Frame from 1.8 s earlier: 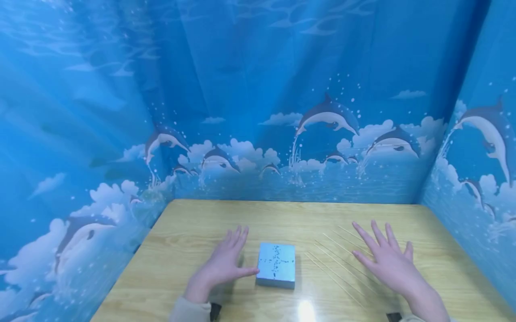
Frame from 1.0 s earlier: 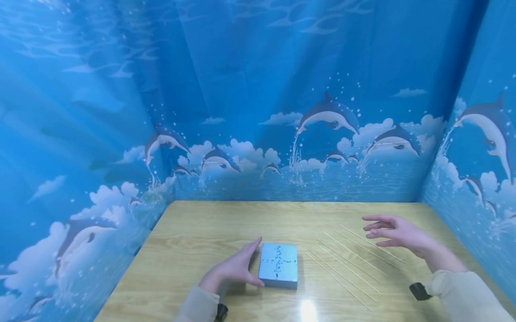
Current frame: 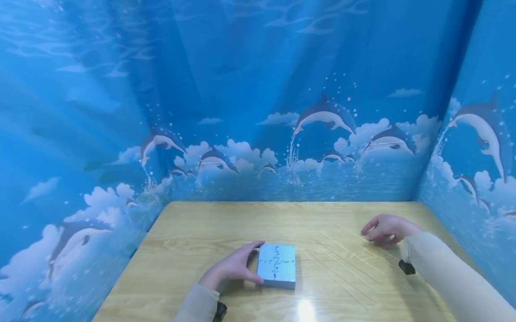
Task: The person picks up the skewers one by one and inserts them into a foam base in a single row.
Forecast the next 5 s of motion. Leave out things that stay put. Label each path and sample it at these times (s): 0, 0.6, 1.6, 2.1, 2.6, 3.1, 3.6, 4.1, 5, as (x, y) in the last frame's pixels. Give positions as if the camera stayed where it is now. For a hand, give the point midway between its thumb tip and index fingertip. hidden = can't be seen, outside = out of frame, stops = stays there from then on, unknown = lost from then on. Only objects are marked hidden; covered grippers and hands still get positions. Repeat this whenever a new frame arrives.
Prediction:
thin wooden skewer: (371, 244) (370, 243) (373, 240) (349, 221) (322, 203) (284, 220) (260, 234) (257, 238) (257, 239)
right hand: (366, 237) (363, 241) (366, 236) (346, 217) (319, 206) (284, 223) (260, 232) (256, 237) (257, 239)

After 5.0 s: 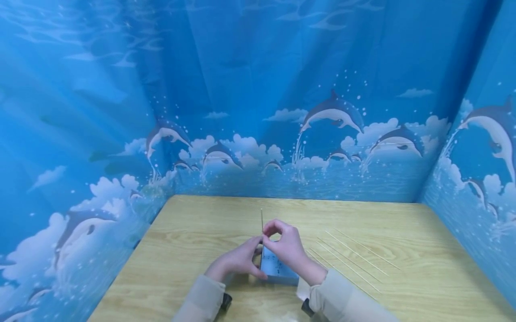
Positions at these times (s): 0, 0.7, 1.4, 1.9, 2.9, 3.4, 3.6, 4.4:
right hand: (262, 235) (263, 235) (263, 236) (274, 234) (329, 221) (352, 226) (357, 231) (359, 238)

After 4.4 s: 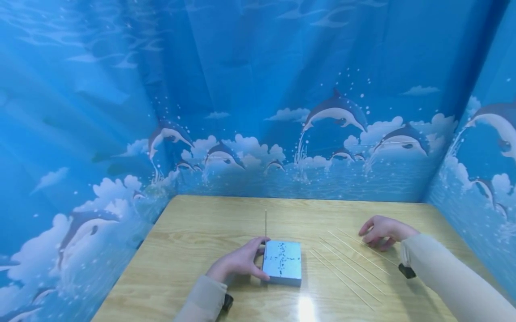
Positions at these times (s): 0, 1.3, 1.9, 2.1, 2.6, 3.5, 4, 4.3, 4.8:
thin wooden skewer: (369, 247) (368, 247) (370, 244) (371, 243) (365, 238) (327, 215) (318, 215) (308, 217) (282, 228)
right hand: (363, 239) (364, 247) (367, 242) (366, 239) (356, 231) (327, 218) (317, 213) (307, 215) (282, 226)

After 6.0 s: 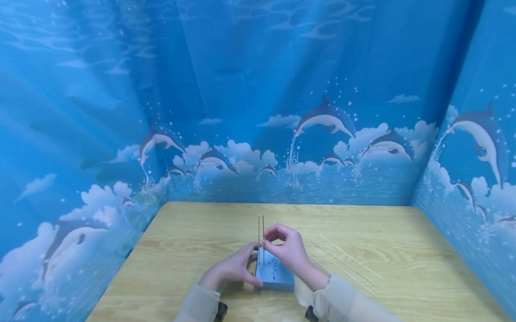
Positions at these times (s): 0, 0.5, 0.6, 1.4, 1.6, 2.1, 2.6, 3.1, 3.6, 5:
right hand: (263, 239) (263, 240) (263, 240) (266, 240) (272, 238) (301, 228) (320, 222) (335, 225) (342, 233) (343, 251)

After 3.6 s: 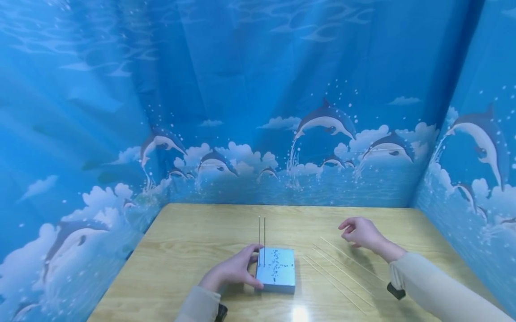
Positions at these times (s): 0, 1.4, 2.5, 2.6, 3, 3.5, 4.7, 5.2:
thin wooden skewer: (352, 259) (352, 259) (353, 260) (353, 259) (353, 257) (340, 240) (313, 221) (303, 221)
right hand: (343, 235) (344, 253) (347, 255) (348, 255) (348, 249) (339, 237) (312, 218) (302, 221)

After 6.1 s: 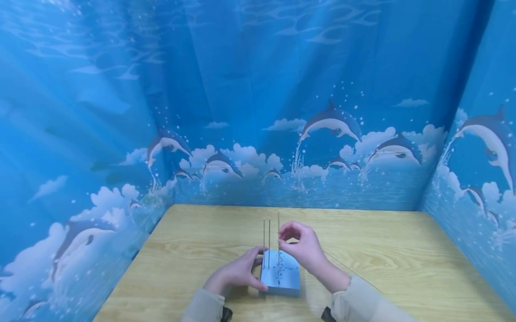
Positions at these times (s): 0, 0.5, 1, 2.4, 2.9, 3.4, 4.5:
right hand: (278, 239) (277, 240) (275, 242) (276, 245) (276, 246) (281, 244) (329, 234)

